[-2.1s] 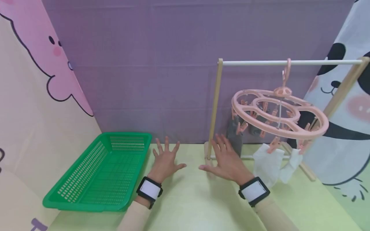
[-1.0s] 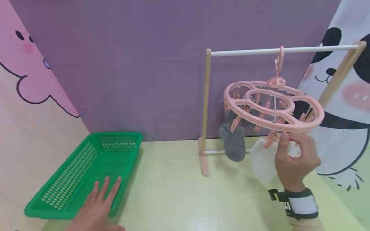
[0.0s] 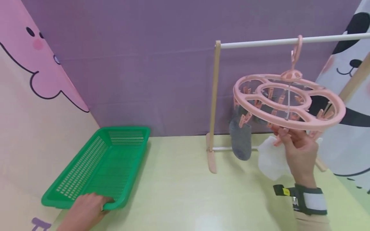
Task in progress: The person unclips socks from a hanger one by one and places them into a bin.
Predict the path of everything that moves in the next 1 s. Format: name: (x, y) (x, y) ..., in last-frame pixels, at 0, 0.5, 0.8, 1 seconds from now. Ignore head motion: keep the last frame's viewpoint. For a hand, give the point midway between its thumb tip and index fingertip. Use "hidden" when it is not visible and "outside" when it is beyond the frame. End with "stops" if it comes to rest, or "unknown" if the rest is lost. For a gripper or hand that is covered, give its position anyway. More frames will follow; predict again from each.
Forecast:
green plastic basket: (102, 167) (108, 166) (115, 164) (122, 162)
left hand: (114, 208) (122, 206) (129, 203) (134, 201)

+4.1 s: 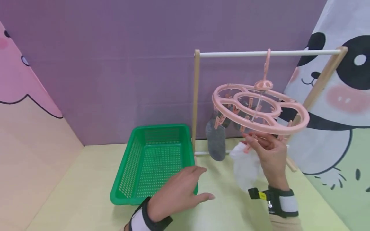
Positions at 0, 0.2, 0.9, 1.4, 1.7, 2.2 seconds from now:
white sock: (245, 167) (245, 167) (230, 167) (229, 168) (227, 170) (209, 144)
left hand: (211, 182) (227, 170) (235, 152) (232, 155) (232, 152) (210, 126)
right hand: (250, 134) (246, 134) (238, 133) (243, 133) stops

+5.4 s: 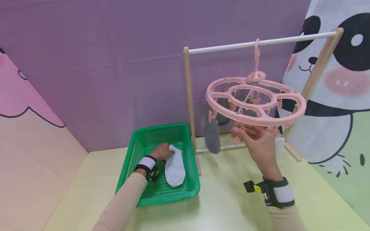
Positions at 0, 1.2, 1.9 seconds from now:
left hand: (173, 150) (201, 114) (251, 118)

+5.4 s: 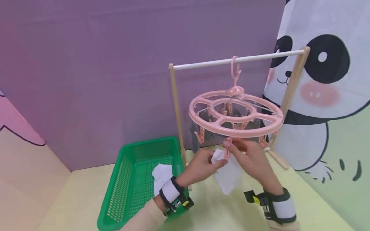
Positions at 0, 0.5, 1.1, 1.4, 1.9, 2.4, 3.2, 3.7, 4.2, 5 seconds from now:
white sock: (227, 172) (222, 170) (219, 169) (209, 165) (179, 152) (172, 160) (171, 177) (169, 186) (170, 183) (168, 183)
left hand: (227, 161) (223, 159) (221, 155) (211, 149) (177, 135) (169, 142) (169, 155) (169, 165) (167, 164) (159, 170)

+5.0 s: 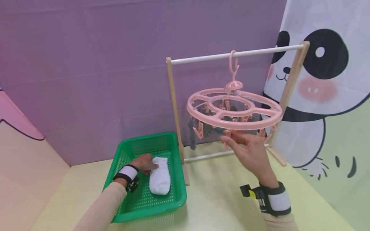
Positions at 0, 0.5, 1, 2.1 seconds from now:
left hand: (156, 166) (157, 160) (182, 139) (218, 127)
right hand: (225, 135) (223, 138) (218, 140) (213, 140)

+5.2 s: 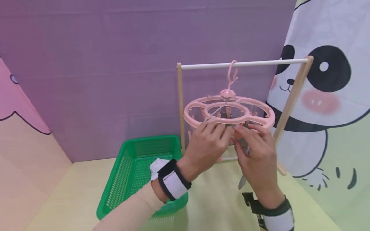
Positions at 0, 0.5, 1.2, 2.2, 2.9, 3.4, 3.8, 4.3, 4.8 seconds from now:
gray sock: (243, 180) (243, 180) (243, 180) (243, 180) (217, 163) (221, 172) (222, 174) (221, 174) (212, 170)
left hand: (229, 130) (211, 124) (197, 121) (199, 125) (219, 152) (226, 162) (225, 163) (226, 161) (218, 153)
right hand: (236, 133) (268, 133) (224, 140) (216, 142) (218, 140) (221, 140) (222, 141) (224, 139) (225, 140)

